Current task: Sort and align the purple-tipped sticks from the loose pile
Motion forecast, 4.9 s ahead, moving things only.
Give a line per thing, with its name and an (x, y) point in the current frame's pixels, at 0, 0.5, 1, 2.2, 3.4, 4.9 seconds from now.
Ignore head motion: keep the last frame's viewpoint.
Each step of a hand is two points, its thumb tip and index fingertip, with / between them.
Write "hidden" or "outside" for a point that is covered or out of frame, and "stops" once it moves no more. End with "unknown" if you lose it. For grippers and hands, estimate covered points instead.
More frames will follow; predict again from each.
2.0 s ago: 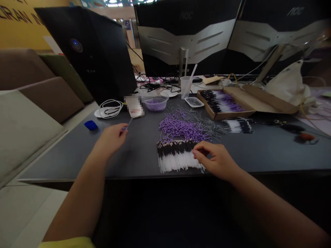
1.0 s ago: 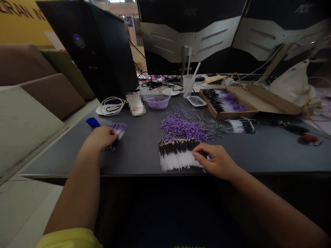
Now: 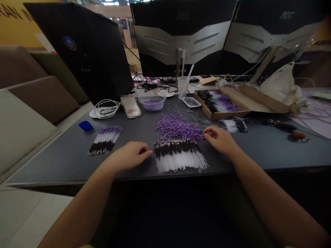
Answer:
clear pen refill with black ink: hidden hidden (148, 146) (141, 136) (150, 140) (167, 152)
left hand: (151, 151)/(143, 157) (157, 157)/(150, 161) (149, 153)/(144, 153) (144, 135)/(147, 132) (150, 141)/(152, 138) (163, 157)/(170, 150)
right hand: (204, 135)/(203, 133) (204, 138)/(201, 138) (204, 137)/(201, 136) (201, 138)/(198, 137) (177, 135)/(176, 135) (185, 153)/(180, 153)

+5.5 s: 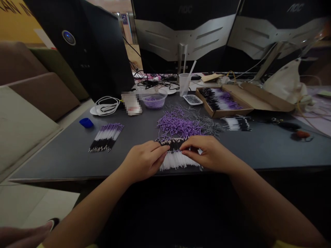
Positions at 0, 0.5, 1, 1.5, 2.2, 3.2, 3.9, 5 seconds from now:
clear pen refill with black ink: (169, 151) (169, 152) (169, 153) (169, 159) (170, 155) hidden hidden hidden
small purple plastic tip: (179, 152) (178, 153) (178, 154) (177, 159) (177, 154) hidden hidden hidden
left hand: (164, 155)/(169, 148) (165, 156)/(170, 149) (165, 156)/(168, 152) (163, 159)/(166, 160) (168, 158)/(167, 157) (116, 126)/(105, 131) (157, 147)/(150, 152) (147, 148)/(144, 151)
right hand: (184, 152)/(180, 152) (184, 155)/(179, 154) (184, 156)/(177, 154) (184, 161)/(179, 160) (178, 150)/(178, 151) (199, 131)/(200, 132) (201, 141)/(201, 142) (198, 137)/(199, 138)

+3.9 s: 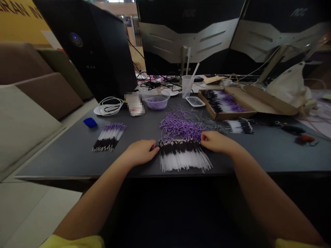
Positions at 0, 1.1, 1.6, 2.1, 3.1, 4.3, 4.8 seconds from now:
clear pen refill with black ink: hidden (151, 145) (153, 140) (155, 134) (175, 162) hidden hidden
left hand: (159, 148)/(152, 152) (150, 149)/(146, 152) (148, 143)/(150, 141) (153, 136)/(153, 134) (181, 169)/(183, 172) (179, 165)/(181, 170) (177, 164)/(175, 173)
right hand: (203, 143)/(203, 144) (200, 139)/(201, 140) (200, 136)/(201, 136) (200, 134)/(197, 132) (183, 160)/(177, 159) (187, 154)/(183, 156) (183, 156)/(181, 160)

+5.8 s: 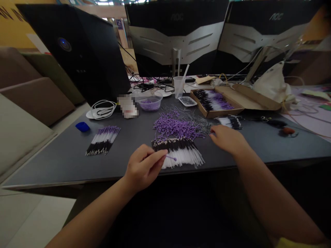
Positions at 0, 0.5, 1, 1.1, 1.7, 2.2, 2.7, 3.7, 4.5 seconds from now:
clear pen refill with black ink: (165, 156) (167, 154) (170, 146) hidden hidden hidden hidden (162, 143) (131, 141)
small purple plastic tip: (174, 159) (167, 169) hidden hidden hidden hidden hidden hidden hidden
left hand: (162, 158)/(167, 152) (165, 159)/(174, 152) (167, 159)/(170, 144) (168, 160)/(172, 149) (168, 159)/(173, 150) (168, 160)/(174, 151) (168, 160)/(174, 150) (158, 143)/(158, 143) (131, 126)/(130, 122)
right hand: (211, 134)/(211, 134) (212, 137)/(210, 137) (192, 139)/(188, 140) (190, 141)/(188, 140) (189, 139)/(187, 139) (188, 139)/(186, 139) (185, 144)/(183, 144) (185, 147)/(186, 147) (184, 150)/(185, 154)

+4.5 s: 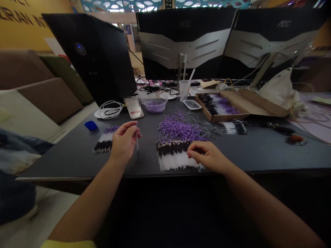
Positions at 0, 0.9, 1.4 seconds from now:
left hand: (138, 126)/(136, 123) (115, 127)/(114, 123) (151, 141)/(153, 136)
right hand: (188, 152)/(189, 156) (202, 139)/(207, 145) (202, 140)/(207, 146)

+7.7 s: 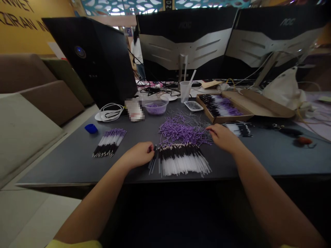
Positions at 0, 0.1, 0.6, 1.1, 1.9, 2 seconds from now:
clear pen refill with black ink: hidden hidden (150, 146) (151, 148) (163, 152) (166, 149)
left hand: (154, 152)/(153, 154) (153, 153)/(153, 154) (149, 150)/(146, 151) (151, 152)/(147, 155) (162, 148)/(165, 144) (165, 150)/(166, 150)
right hand: (211, 131)/(206, 130) (210, 132)/(205, 131) (207, 131)/(205, 130) (206, 132)/(204, 132) (199, 137)/(202, 136) (195, 140)/(199, 138)

